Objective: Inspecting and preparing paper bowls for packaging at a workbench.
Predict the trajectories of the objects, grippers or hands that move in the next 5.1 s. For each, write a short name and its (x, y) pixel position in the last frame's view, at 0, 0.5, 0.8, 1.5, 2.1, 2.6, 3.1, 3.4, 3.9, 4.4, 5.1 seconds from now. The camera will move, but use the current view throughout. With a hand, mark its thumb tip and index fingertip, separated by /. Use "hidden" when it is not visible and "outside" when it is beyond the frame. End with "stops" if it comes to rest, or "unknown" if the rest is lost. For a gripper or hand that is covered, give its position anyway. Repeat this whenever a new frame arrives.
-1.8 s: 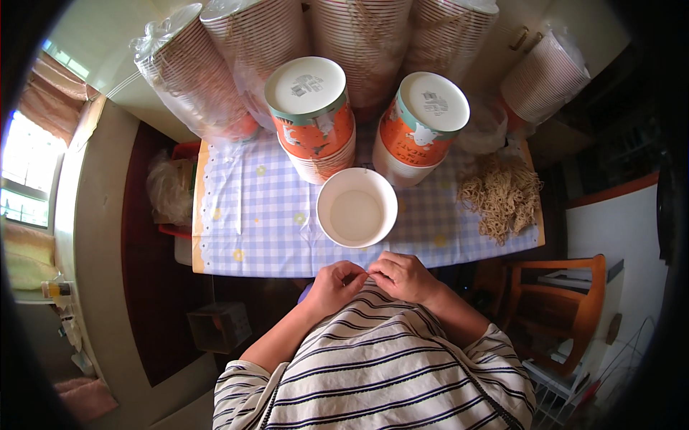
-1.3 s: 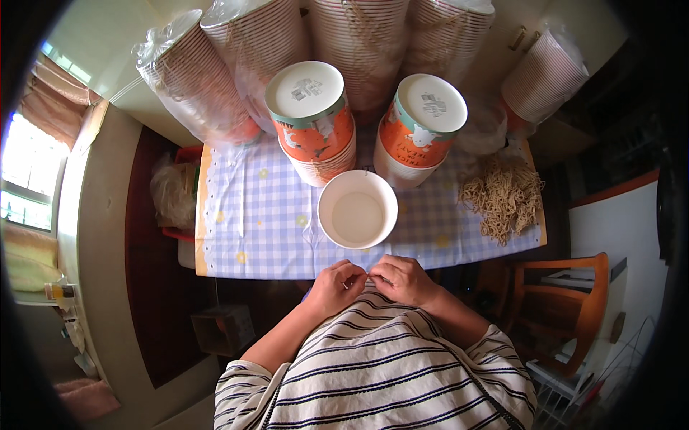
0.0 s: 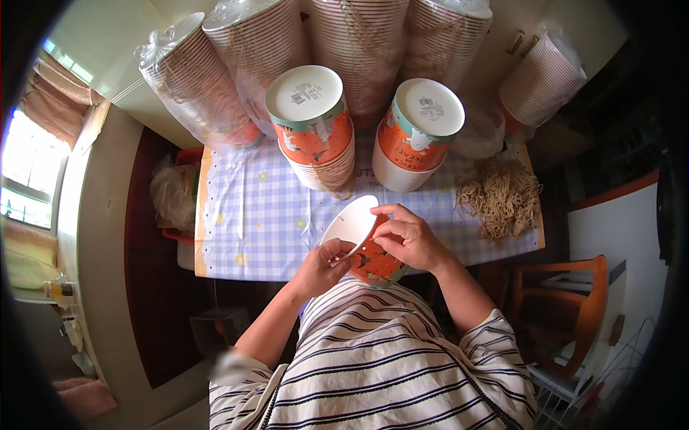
piece of tan twine: (368, 239) (415, 209) (413, 228) (395, 238) (395, 239) (396, 239) (396, 239) (396, 238) (397, 239) (398, 241) (397, 255)
left hand: (354, 261)/(358, 253) (332, 263)/(346, 259) (325, 257)/(341, 252) (330, 266)/(330, 258) (330, 268)/(331, 260) unknown
right hand: (380, 240)/(380, 236) (432, 213)/(432, 211) (421, 228)/(421, 223) (346, 254)/(346, 253) (344, 256)/(343, 255) (344, 255)/(343, 254) (343, 255)/(344, 255) (342, 257)/(343, 256) (340, 256)/(342, 256) (348, 256)/(342, 246) (346, 277)/(346, 262)

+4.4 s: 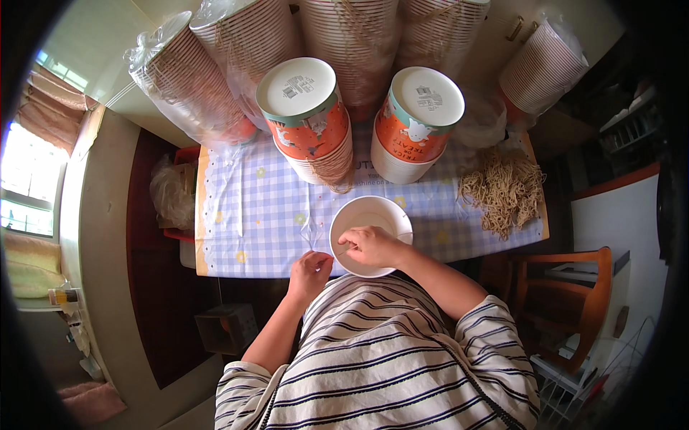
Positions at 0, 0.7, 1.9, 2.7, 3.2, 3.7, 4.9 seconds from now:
piece of tan twine: (399, 234) (399, 249) (344, 264) hidden hidden hidden (342, 253)
left hand: (330, 262)/(329, 258) (326, 265)/(329, 264) (335, 267)/(335, 261) (319, 263)/(317, 257) (316, 260)/(313, 252) (322, 263)/(319, 254) (344, 261)/(345, 250)
right hand: (348, 251)/(342, 241) (347, 272)/(347, 257) (359, 274)/(353, 263) (355, 275)/(352, 264) (355, 275)/(352, 264) (359, 275)/(357, 264) (345, 256)/(345, 254)

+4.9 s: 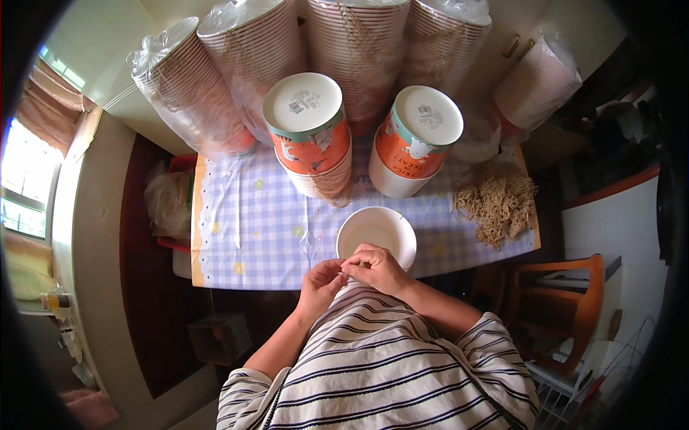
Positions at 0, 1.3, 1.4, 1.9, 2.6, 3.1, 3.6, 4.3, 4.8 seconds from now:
piece of tan twine: (342, 266) (347, 272) (346, 272) (354, 271) (361, 279) (358, 273) (358, 267) (397, 239) (395, 240)
left hand: (345, 273)/(345, 262) (348, 278)/(350, 278) (349, 278)/(351, 278) (345, 276)/(348, 275) (343, 274)/(347, 273) (345, 269)/(350, 269) (354, 274)/(358, 275) (349, 269)/(352, 273) (349, 271)/(352, 274)
right hand: (346, 269)/(346, 267) (345, 267)/(354, 269) (345, 267)/(354, 270) (357, 259)/(358, 259) (376, 285)/(374, 282) (369, 270)/(362, 266) (348, 262)/(344, 259) (361, 272)/(357, 265) (359, 273)/(360, 270)

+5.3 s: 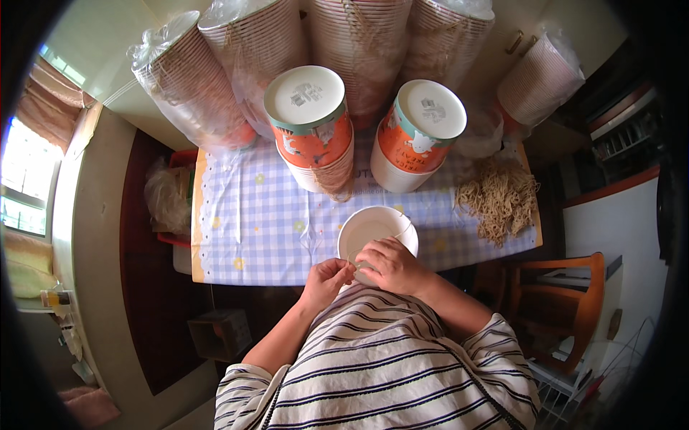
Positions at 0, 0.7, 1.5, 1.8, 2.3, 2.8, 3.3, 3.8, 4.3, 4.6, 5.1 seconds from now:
piece of tan twine: (398, 235) (381, 243) (380, 240) (390, 236) (392, 235) (389, 239) (391, 232) (385, 222) (382, 225) (383, 226) (378, 219)
right hand: (364, 269)/(362, 259) (413, 349)/(393, 349) (444, 329)/(439, 330) (364, 269)/(362, 261) (358, 270)/(360, 266) (361, 275)/(364, 273) (363, 279)/(365, 278) (373, 275)/(376, 273) (372, 278)/(373, 275) (369, 278)/(371, 276) (361, 271)/(361, 266)

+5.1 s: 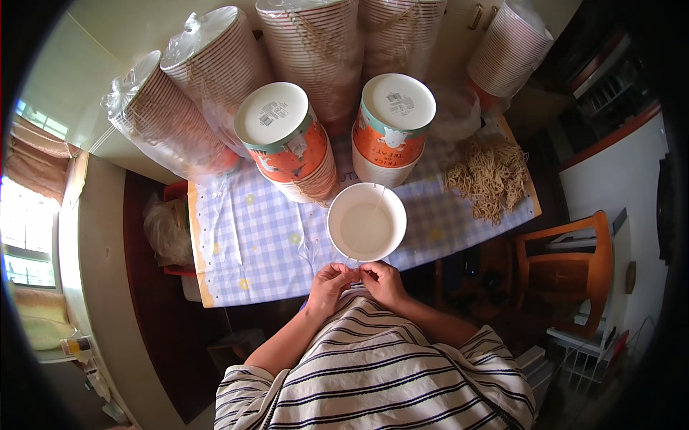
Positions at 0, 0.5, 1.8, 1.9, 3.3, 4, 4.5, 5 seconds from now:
left hand: (352, 273)/(347, 272) (352, 272)/(349, 272) (352, 273)/(350, 271) (352, 273)/(350, 271) (344, 265)/(347, 266) (359, 266)/(358, 261) unknown

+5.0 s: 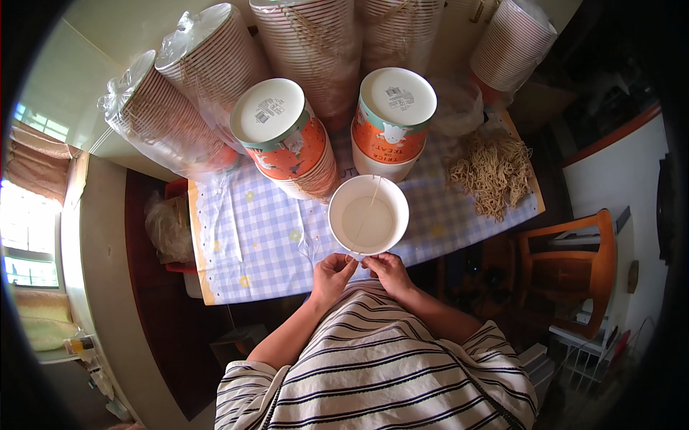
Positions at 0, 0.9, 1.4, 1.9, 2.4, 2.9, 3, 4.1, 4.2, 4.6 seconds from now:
piece of tan twine: (364, 217) (364, 216) (364, 216) (364, 216) (365, 216) (364, 217) (365, 217) (373, 224) (374, 224) (389, 230)
left hand: (354, 261)/(353, 261) (353, 261)/(355, 263) (349, 260)/(353, 262) (351, 261)/(354, 263) (351, 260)/(353, 263) (351, 262)/(353, 263) (349, 262)/(350, 261) (362, 279)/(358, 281) (368, 284)/(365, 285) (364, 283)/(373, 273)
right hand: (366, 258)/(361, 261) (364, 262)/(358, 262) (362, 262)/(358, 263) (362, 261)/(358, 263) (363, 261)/(361, 264) (363, 261)/(362, 262) (363, 262)/(362, 262) (368, 267)/(370, 264) (372, 265)/(375, 262) (382, 268)/(369, 256)

